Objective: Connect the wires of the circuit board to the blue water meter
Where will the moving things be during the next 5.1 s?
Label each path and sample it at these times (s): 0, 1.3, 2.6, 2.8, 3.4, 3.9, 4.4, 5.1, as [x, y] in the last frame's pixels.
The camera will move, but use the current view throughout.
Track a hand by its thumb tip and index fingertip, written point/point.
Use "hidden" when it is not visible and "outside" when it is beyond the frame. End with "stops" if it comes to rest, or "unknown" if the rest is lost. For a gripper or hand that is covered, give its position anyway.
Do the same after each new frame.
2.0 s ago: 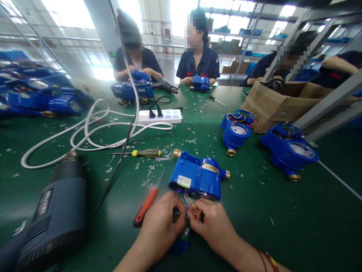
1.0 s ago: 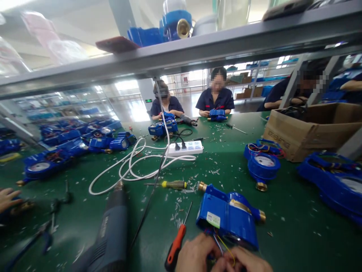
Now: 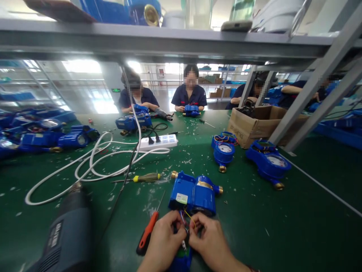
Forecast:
circuit board in blue housing: [183, 255] [183, 248] [181, 252] [181, 253] [182, 251] [181, 245] [178, 244] [182, 252]
left hand: [182, 229]/[185, 231] [181, 234]/[181, 233] [183, 225]/[185, 226] [186, 227]/[186, 226] [189, 228]/[186, 231] [174, 221]/[174, 227] [170, 222]/[172, 226] [181, 234]/[183, 234]
right hand: [193, 232]/[189, 231] [188, 232]/[191, 233] [187, 228]/[188, 232] [188, 232]/[187, 235] [188, 231]/[188, 235] [190, 234]/[191, 237] [187, 229]/[191, 235] [186, 231]/[186, 223]

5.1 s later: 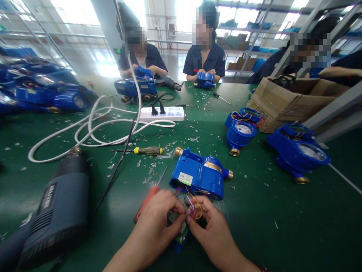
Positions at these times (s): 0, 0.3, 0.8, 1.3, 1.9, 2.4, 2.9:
left hand: [180, 215]/[183, 216] [181, 215]/[183, 220] [181, 215]/[183, 221] [180, 215]/[183, 219] [182, 213]/[184, 216] [190, 209]/[189, 215] [186, 206]/[185, 215]
right hand: [187, 214]/[188, 205] [189, 216]/[188, 205] [192, 216]/[190, 219] [192, 217]/[190, 220] [191, 215]/[188, 219] [193, 216]/[191, 225] [188, 213]/[185, 217]

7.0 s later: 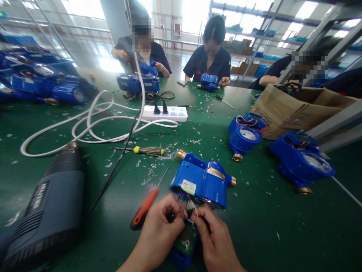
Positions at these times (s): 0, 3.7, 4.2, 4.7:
gray-blue heat gun: [52, 204] hidden hidden [39, 223]
circuit board in blue housing: [185, 241] [222, 263] [211, 251] [203, 242]
bundle of colored wires: [188, 206] [199, 225] stops
right hand: [195, 217]/[190, 224] outside/[221, 238] unknown

